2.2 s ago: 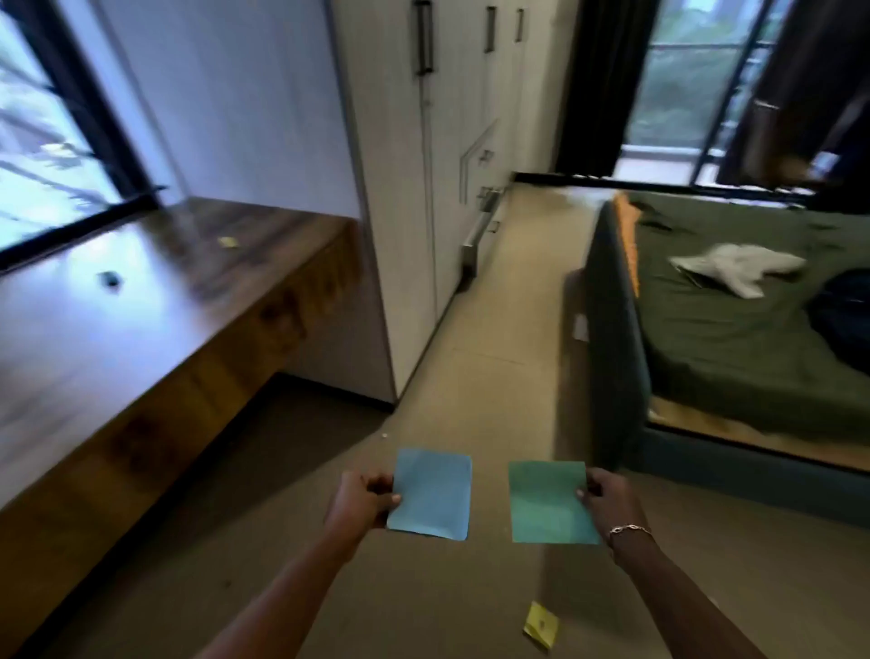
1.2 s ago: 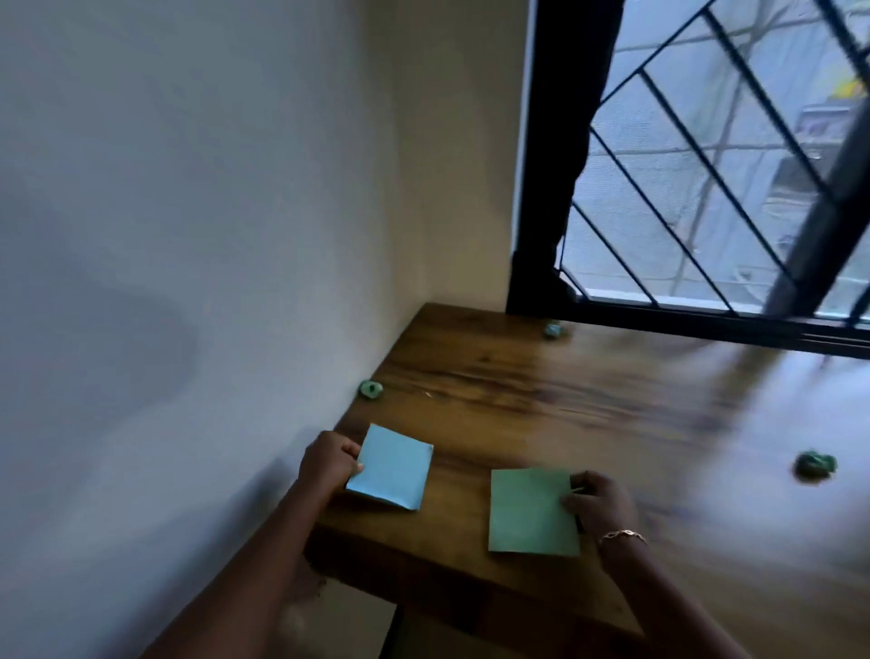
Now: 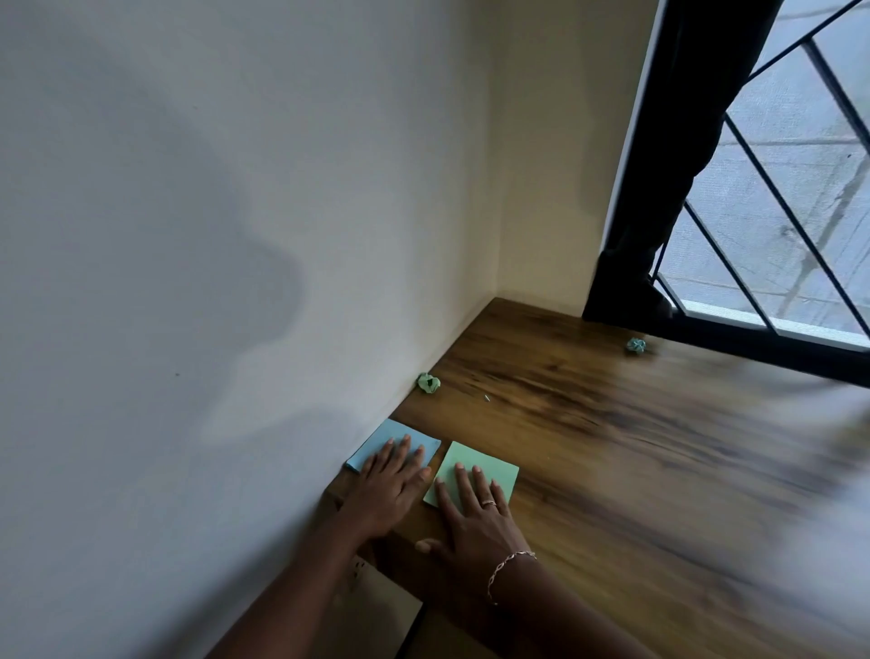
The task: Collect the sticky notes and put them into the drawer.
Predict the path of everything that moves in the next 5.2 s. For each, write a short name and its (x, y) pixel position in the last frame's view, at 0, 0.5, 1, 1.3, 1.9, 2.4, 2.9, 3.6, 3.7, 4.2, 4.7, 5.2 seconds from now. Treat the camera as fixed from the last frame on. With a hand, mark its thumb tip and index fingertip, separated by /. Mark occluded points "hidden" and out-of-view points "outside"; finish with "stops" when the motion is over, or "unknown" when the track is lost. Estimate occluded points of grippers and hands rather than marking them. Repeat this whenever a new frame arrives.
green sticky note pad: (473, 480) (462, 478) (455, 485) stops
left hand: (427, 481)/(422, 434) (432, 463)/(421, 430) (615, 574)/(601, 539) outside unknown
right hand: (425, 497)/(443, 518) (416, 499)/(442, 499) (595, 589)/(643, 523) outside unknown

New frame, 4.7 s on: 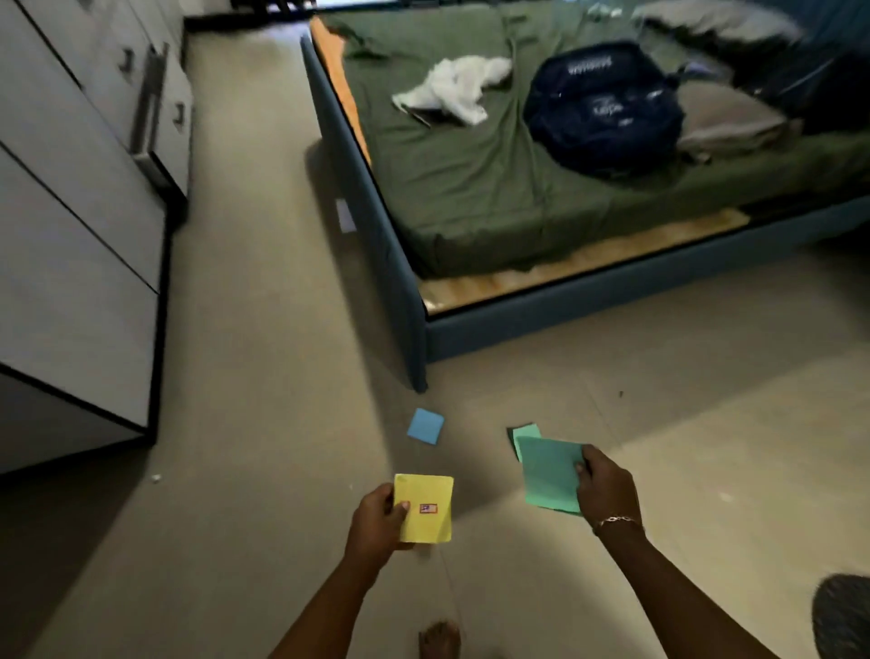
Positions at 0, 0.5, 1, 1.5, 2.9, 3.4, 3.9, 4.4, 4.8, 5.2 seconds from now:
yellow sticky note pad: (424, 508) outside hidden hidden hidden hidden hidden hidden hidden hidden
thick green sticky note pad: (555, 474) (371, 565) outside hidden hidden hidden hidden hidden hidden hidden
left hand: (398, 505)/(403, 499) outside unknown
right hand: (580, 466)/(574, 456) (411, 539)/(403, 511) outside unknown

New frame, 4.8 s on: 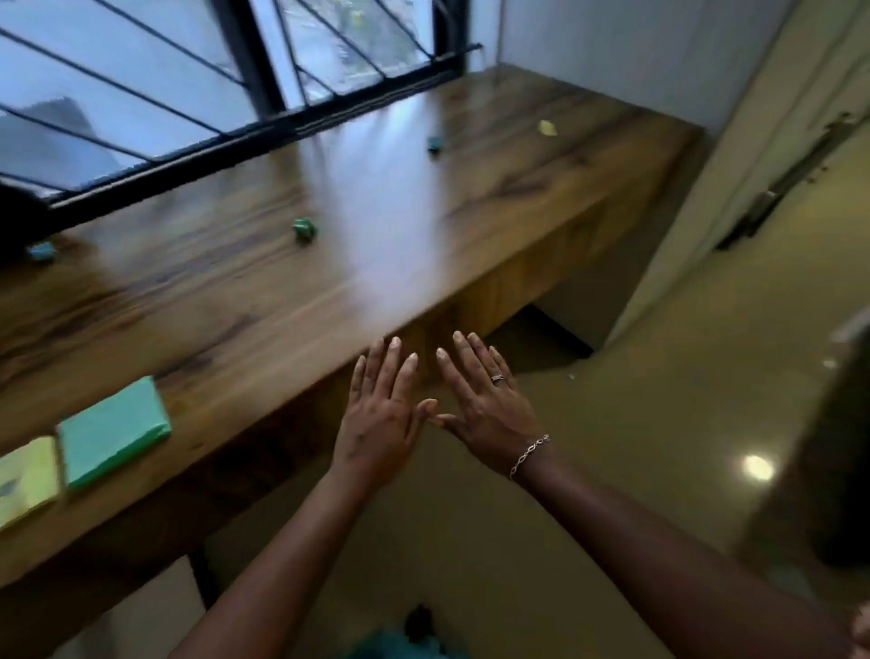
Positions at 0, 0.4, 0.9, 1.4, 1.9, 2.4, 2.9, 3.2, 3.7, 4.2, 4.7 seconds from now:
blue sticky note pad with bent corner: hidden (794, 590) (794, 590) (794, 590) (794, 590) (787, 588) (820, 605) outside outside outside (852, 373)
left hand: (447, 394)/(425, 369) (809, 538)/(787, 471) outside outside (828, 618)/(805, 594) (782, 601)/(765, 563) (810, 600)/(804, 589) outside outside outside (823, 392)/(814, 379)
right hand: (443, 407)/(458, 355) (836, 570)/(841, 528) outside outside outside outside outside outside outside outside outside

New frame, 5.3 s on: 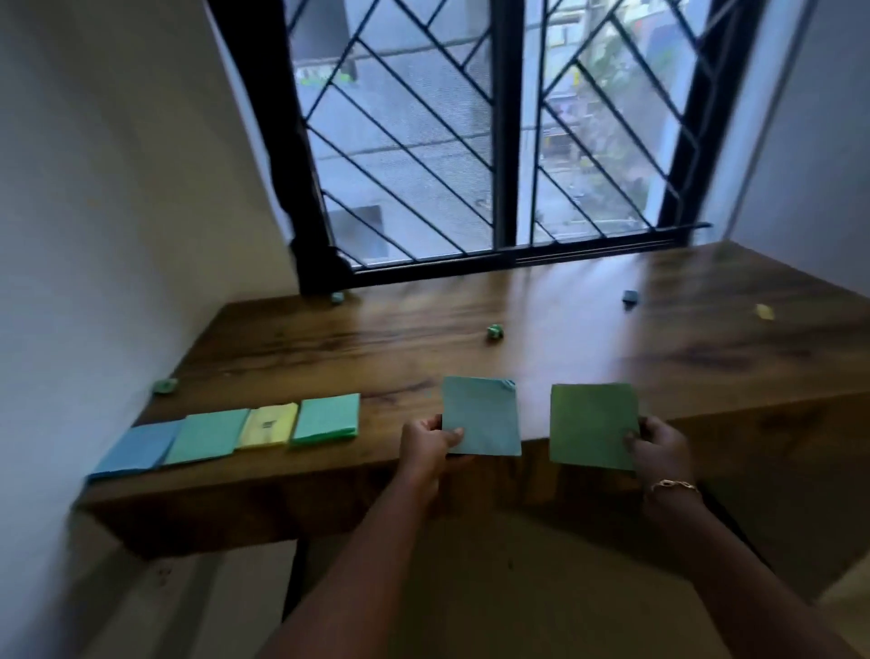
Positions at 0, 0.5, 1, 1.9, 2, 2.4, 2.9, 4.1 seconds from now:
blue sticky note pad with bent corner: (481, 416) (386, 409) (391, 405) stops
curled green sticky note pad: (594, 425) (467, 404) (456, 401) (453, 396) stops
wooden desk drawer: (333, 503) (333, 503) (333, 503) (333, 503) (333, 503) (333, 503) (333, 503) (371, 517)
left hand: (463, 433)/(457, 420) (370, 413)/(357, 406) (424, 415)/(420, 424) (414, 418)/(411, 402) (410, 417)/(405, 399) (393, 456)/(390, 426) (315, 519)/(323, 522) (261, 546)/(307, 534)
right hand: (628, 441)/(621, 428) (485, 398)/(484, 389) (432, 404)/(436, 407) (420, 408)/(430, 401) (421, 403)/(429, 391) (406, 447)/(418, 423) (376, 524)/(369, 522) (369, 553)/(369, 538)

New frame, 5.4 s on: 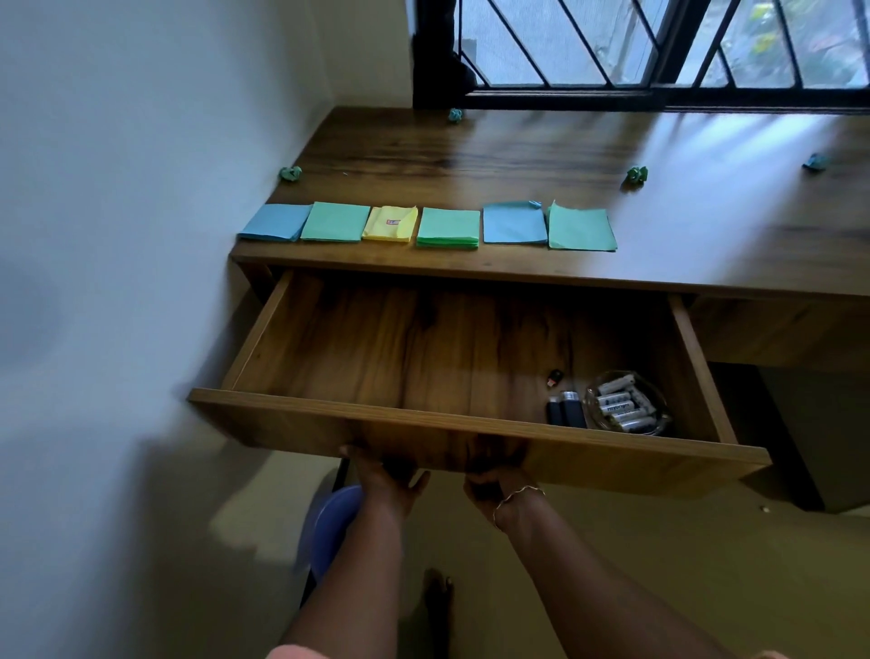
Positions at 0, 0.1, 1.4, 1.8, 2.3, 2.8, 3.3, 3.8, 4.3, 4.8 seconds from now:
thick green sticky note pad: (449, 227) (449, 227) (449, 227) (449, 227) (449, 227) (454, 235) (454, 239) (460, 232) (445, 356) (430, 413)
curled green sticky note pad: (580, 228) (580, 228) (580, 228) (580, 228) (580, 228) (580, 238) (581, 242) (604, 225) (527, 372) (505, 429)
left hand: (349, 439)/(386, 436) (350, 442)/(386, 439) (422, 345)/(392, 291) (439, 286)/(418, 244) (450, 225)/(448, 215) (450, 237)/(454, 203) (451, 240)/(451, 200) (454, 197)/(467, 188) (451, 317)/(463, 314) (434, 391)/(448, 355)
right hand: (470, 486)/(471, 466) (470, 490)/(471, 471) (491, 346)/(492, 300) (494, 284)/(493, 254) (586, 235)/(592, 228) (574, 236)/(626, 225) (580, 238)/(619, 229) (622, 231)/(629, 218) (552, 368)/(539, 327) (522, 411)/(523, 381)

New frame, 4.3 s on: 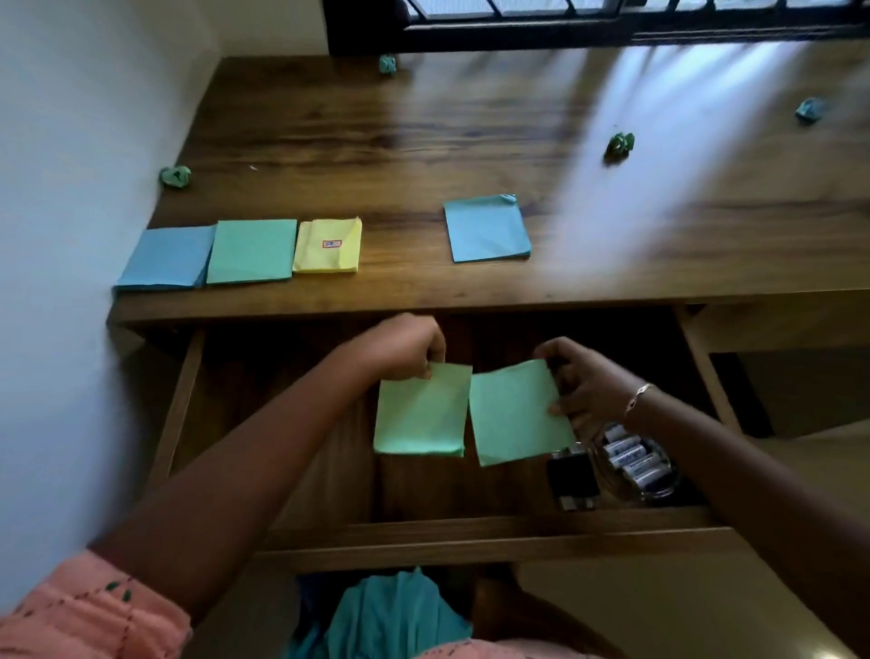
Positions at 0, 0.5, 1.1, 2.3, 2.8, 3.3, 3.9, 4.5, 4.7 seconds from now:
thick green sticky note pad: (423, 409) (412, 465) (416, 479) (289, 479) (291, 478) (295, 477) (276, 472) stops
curled green sticky note pad: (519, 412) (499, 468) (490, 474) (363, 475) (363, 473) (361, 470) (356, 463) stops
left hand: (426, 373)/(439, 361) (415, 455)/(425, 400) (423, 486)/(442, 409) (268, 510)/(301, 422) (265, 508)/(299, 421) (269, 504)/(296, 419) (305, 313)/(306, 281) (262, 263)/(261, 210) (258, 264)/(261, 207)
right hand: (554, 418)/(532, 368) (521, 463)/(515, 419) (512, 525)/(471, 480) (361, 494)/(308, 483) (359, 498)/(305, 483) (360, 494)/(309, 471) (410, 329)/(404, 320) (480, 245)/(459, 198) (480, 249)/(461, 200)

